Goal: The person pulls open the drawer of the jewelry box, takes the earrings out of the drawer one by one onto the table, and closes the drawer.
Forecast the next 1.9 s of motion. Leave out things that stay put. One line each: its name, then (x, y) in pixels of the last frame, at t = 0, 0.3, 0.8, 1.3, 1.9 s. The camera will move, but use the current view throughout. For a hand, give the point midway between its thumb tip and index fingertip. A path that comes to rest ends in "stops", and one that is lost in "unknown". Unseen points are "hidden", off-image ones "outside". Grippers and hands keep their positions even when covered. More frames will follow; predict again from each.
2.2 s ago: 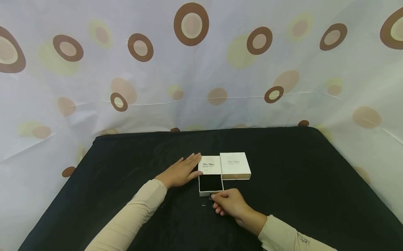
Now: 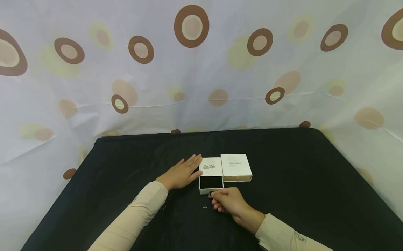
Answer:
right hand: (214, 193) (214, 192) (215, 189) (214, 187) (214, 184)

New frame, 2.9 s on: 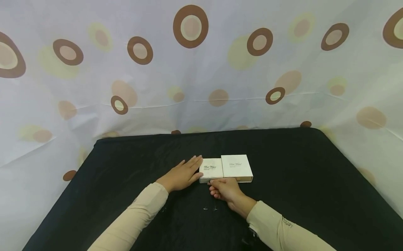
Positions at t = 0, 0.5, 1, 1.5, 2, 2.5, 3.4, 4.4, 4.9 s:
right hand: (213, 181) (213, 180) (214, 180) (214, 181) (228, 186) (241, 190) (243, 189) (238, 180) (239, 181)

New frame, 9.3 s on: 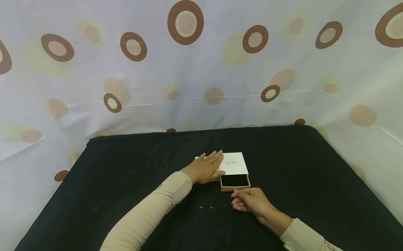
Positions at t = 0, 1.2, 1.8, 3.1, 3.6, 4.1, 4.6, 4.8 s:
right hand: (235, 192) (236, 198) (236, 199) (233, 177) (230, 180) stops

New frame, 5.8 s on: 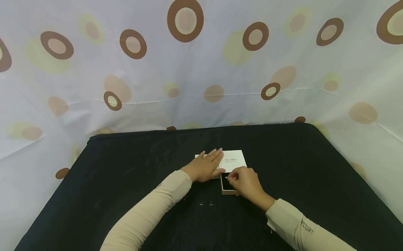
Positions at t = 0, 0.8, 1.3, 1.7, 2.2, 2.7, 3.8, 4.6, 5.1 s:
small silver stud earring: (227, 178) (226, 177) (226, 178) (226, 179) (229, 179) (229, 184) (229, 205) stops
right hand: (232, 177) (231, 177) (231, 177) (231, 179) (234, 178) (235, 184) (234, 202) stops

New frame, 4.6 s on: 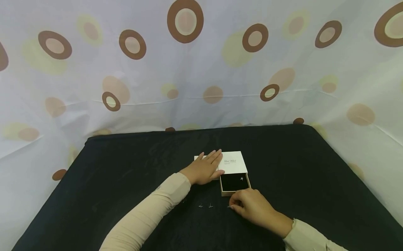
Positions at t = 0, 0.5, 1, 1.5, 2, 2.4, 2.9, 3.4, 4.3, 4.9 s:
right hand: (233, 204) (233, 205) (233, 204) (233, 205) (240, 186) (247, 179) stops

